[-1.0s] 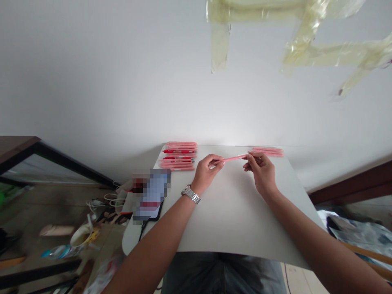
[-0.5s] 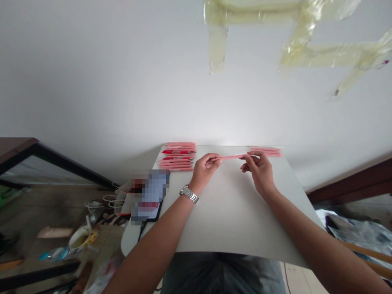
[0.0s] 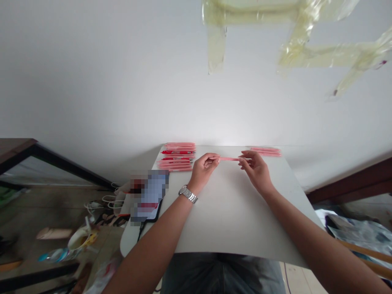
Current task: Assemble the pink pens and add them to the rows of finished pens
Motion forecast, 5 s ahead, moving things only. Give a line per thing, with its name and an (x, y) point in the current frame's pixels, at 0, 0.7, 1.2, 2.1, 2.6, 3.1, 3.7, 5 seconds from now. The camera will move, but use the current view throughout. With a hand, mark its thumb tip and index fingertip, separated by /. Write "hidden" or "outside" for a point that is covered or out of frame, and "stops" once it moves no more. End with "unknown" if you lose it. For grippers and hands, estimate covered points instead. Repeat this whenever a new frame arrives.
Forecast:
pink pen: (230, 159) (229, 162) (232, 158) (233, 161) (232, 163) (236, 166) (261, 156) (262, 156)
left hand: (220, 160)/(220, 158) (223, 165)/(223, 162) (226, 166)/(228, 163) (220, 160)/(221, 154) (220, 159)/(219, 159) (225, 164)/(225, 163) (219, 160)/(220, 163) (218, 159)/(219, 162)
right hand: (241, 160)/(242, 154) (240, 161)/(240, 159) (237, 165)/(237, 160) (236, 164)/(235, 164) (238, 166)/(234, 164) (235, 168)/(232, 166) (261, 158)/(260, 157) (262, 157)/(260, 156)

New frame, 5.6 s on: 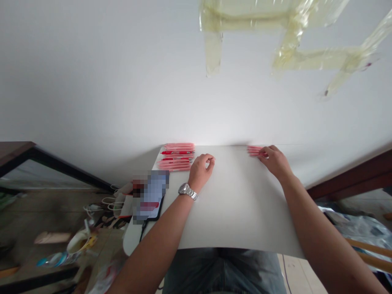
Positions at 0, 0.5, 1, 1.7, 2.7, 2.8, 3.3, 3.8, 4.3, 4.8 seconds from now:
pink pen barrel: hidden hidden hidden hidden hidden hidden hidden (191, 147) (209, 150) (227, 156)
pink pen grip section: hidden hidden hidden hidden hidden hidden hidden hidden (195, 148) (213, 155)
left hand: (213, 160)/(215, 162) (213, 160)/(214, 163) (214, 161)/(215, 163) (202, 159)/(205, 158) (184, 163)/(185, 161) (184, 163)/(185, 161) (182, 162)/(186, 159) (194, 149)/(197, 146) (200, 149)/(195, 150) (211, 155)/(206, 155)
right hand: (259, 156)/(259, 154) (250, 156)/(251, 158) (233, 166)/(239, 169) (233, 166)/(238, 169) (234, 166)/(238, 169) (234, 166)/(238, 169) (234, 166)/(238, 169) (233, 166)/(238, 169) (234, 166)/(238, 169) (237, 161)/(236, 156)

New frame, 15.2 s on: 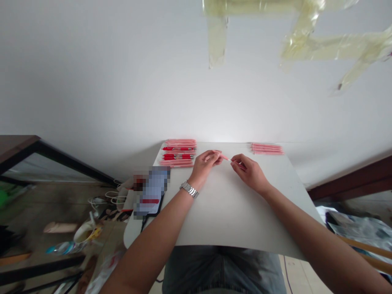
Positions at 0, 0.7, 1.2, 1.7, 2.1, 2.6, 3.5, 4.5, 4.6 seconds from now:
pink pen grip section: (222, 156) (219, 154) (212, 151) (213, 152) (213, 153) (210, 157) (210, 160) hidden hidden
left hand: (220, 153)/(223, 157) (216, 151)/(218, 153) (208, 147)/(211, 150) (217, 154)/(216, 150) (215, 157)/(216, 149) (212, 160)/(213, 154) (214, 162)/(213, 155) (222, 157)/(222, 157) (220, 154)/(219, 154)

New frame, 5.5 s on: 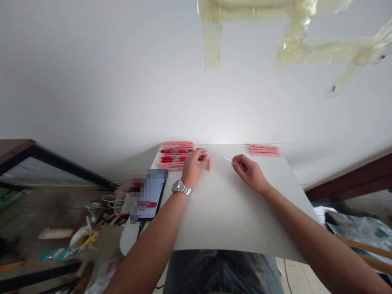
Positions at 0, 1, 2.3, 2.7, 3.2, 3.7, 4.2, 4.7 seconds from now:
white pen refill: (229, 160) (228, 160) (229, 160) (229, 159) (228, 161) (226, 162) (224, 160) (208, 151)
left hand: (206, 157)/(207, 153) (206, 161)/(207, 159) (202, 159)/(203, 157) (206, 153)/(208, 153) (222, 162)/(222, 160) (225, 165)/(225, 163) (220, 158)/(218, 158) (203, 148)/(202, 151)

